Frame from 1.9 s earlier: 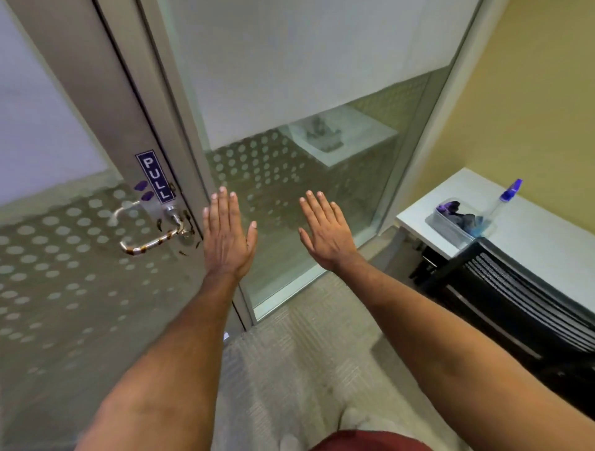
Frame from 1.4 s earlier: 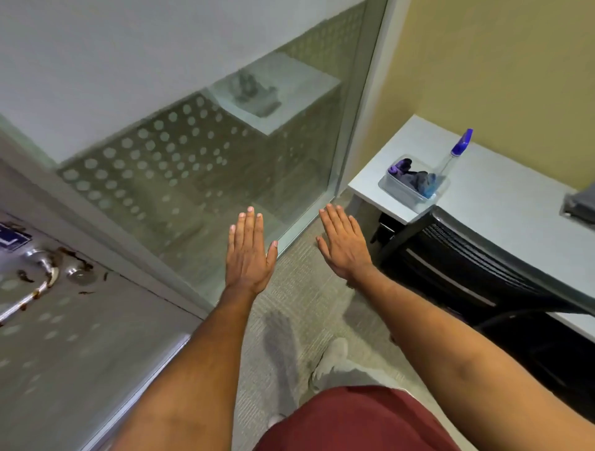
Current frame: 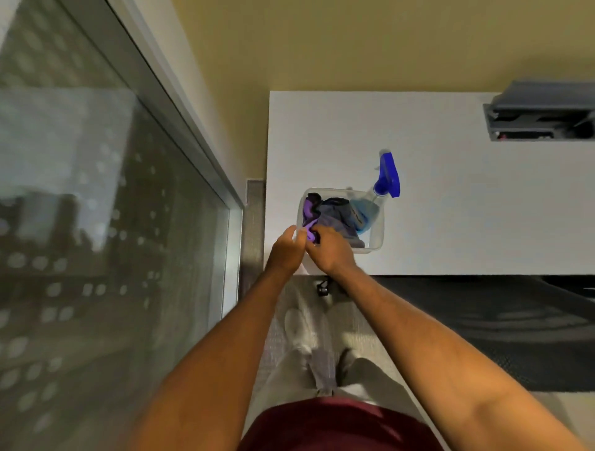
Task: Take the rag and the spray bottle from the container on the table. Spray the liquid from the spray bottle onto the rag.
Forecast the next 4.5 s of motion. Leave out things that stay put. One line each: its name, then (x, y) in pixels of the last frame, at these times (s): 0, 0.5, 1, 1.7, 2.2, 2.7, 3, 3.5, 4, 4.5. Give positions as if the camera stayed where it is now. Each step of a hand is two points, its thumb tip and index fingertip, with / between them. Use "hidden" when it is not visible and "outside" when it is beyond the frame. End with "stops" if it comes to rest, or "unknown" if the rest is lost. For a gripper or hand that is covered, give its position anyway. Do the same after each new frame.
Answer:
grey and purple rag: (328, 218) (330, 210) (322, 214) (311, 240) (292, 241) (271, 222) (265, 188) (271, 167) (277, 174) (273, 176)
spray bottle with blue trigger: (374, 195) (374, 195) (374, 195) (374, 195) (371, 199) (374, 189) (396, 181) (364, 236) (368, 232) (380, 227)
left hand: (300, 235)/(299, 239) (302, 223)/(311, 230) (297, 201)/(324, 215) (285, 226)/(303, 230) (260, 219)/(282, 223) (244, 202)/(268, 204) (237, 169)/(259, 170) (239, 148)/(262, 147) (239, 152)/(268, 149) (230, 155)/(260, 152)
right hand: (303, 238)/(310, 237) (328, 219)/(326, 225) (328, 220)/(322, 222) (350, 256)/(343, 248) (377, 197)/(400, 165) (376, 174)/(387, 149) (409, 109)/(417, 94) (334, 157)/(333, 163) (349, 140)/(347, 137) (370, 132)/(371, 134)

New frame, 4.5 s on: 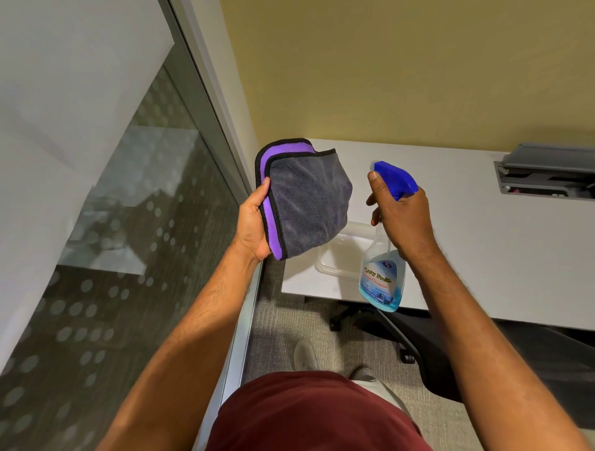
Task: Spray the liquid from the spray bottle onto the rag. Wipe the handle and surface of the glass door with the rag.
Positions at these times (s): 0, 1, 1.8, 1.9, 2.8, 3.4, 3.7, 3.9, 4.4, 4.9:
grey and purple rag: (302, 198) (293, 204) (305, 225) (307, 226) (307, 232) (310, 266) (319, 322) (342, 374) outside outside
spray bottle with blue trigger: (385, 249) (397, 251) (388, 234) (386, 237) (383, 233) stops
left hand: (271, 182)/(293, 182) (266, 188)/(288, 188) (279, 206)/(300, 207) (281, 207)/(302, 209) (281, 212)/(301, 216) (278, 246)/(302, 250) (278, 296)/(305, 295) (296, 358)/(313, 351) outside outside
right hand: (377, 173)/(379, 175) (390, 186)/(394, 189) (389, 205)/(405, 203) (385, 210)/(402, 207) (389, 237)/(413, 228) (365, 236)/(354, 251) (354, 295)/(339, 289) (372, 366)/(352, 337) outside outside

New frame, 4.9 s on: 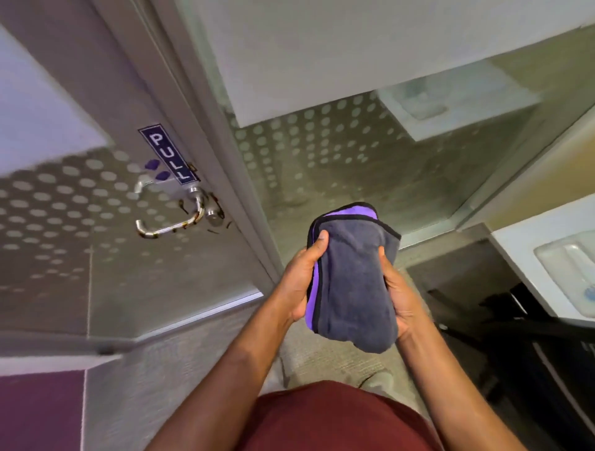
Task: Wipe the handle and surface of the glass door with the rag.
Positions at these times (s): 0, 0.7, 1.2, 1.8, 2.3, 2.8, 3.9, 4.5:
grey and purple rag: (353, 277) (223, 276) (219, 286) (216, 270) (203, 263) (170, 162) (187, 167) (171, 155)
left hand: (333, 232)/(346, 246) (204, 236)/(226, 245) (199, 231)/(216, 237) (178, 217)/(198, 223) (161, 211)/(184, 223) (81, 176)/(65, 148) (83, 160)/(56, 126) (82, 160)/(56, 126)
right hand: (363, 249)/(333, 256) (242, 255)/(222, 260) (211, 268)/(206, 268) (200, 258)/(211, 244) (212, 231)/(207, 230) (157, 171)/(161, 143) (168, 193)/(154, 182) (180, 170)/(146, 142)

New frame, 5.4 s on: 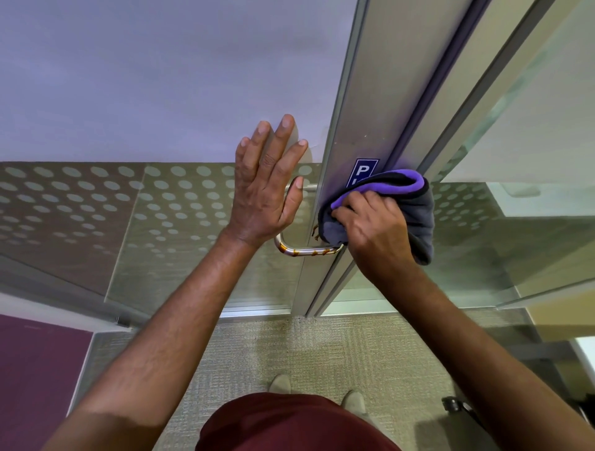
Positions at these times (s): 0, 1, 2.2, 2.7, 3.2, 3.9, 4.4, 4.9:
grey and purple rag: (383, 206) (373, 209) (361, 222) (404, 203) (354, 233) (349, 239) (370, 274) (349, 211)
left hand: (292, 170)/(290, 134) (293, 170)/(291, 134) (300, 169)/(298, 130) (303, 160)/(301, 121) (301, 158)/(300, 122) stops
right hand: (344, 211)/(344, 213) (347, 217)/(337, 196) (353, 234)/(341, 209) (376, 214)/(401, 185) (349, 256)/(354, 216) (350, 259)/(354, 225) (367, 268)/(364, 261) (340, 231)/(339, 196)

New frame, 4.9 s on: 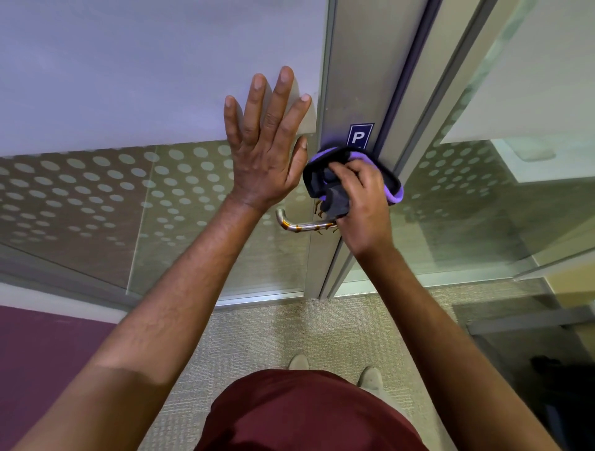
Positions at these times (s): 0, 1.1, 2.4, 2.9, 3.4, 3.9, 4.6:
grey and purple rag: (348, 181) (339, 196) (339, 197) (388, 232) (350, 210) (350, 216) (348, 244)
right hand: (341, 203)/(336, 167) (346, 215)/(320, 190) (336, 213)/(315, 188) (383, 217)/(390, 198) (342, 222)/(356, 192) (338, 220)/(358, 191) (337, 239)/(344, 223)

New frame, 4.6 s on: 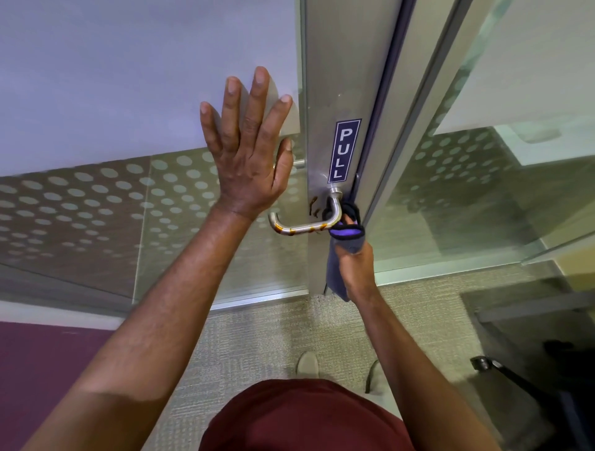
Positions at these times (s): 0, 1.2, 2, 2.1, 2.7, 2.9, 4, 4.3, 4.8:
grey and purple rag: (345, 244) (358, 260) (348, 217) (348, 219) (340, 234) (340, 235) (317, 256) (312, 264) (366, 249)
right hand: (334, 239)/(341, 221) (356, 252)/(359, 238) (334, 233)/(348, 200) (333, 231)/(347, 199) (329, 247)/(338, 224) (328, 250)/(341, 225) (320, 244)/(323, 240) (310, 257)/(310, 251) (370, 252)/(370, 240)

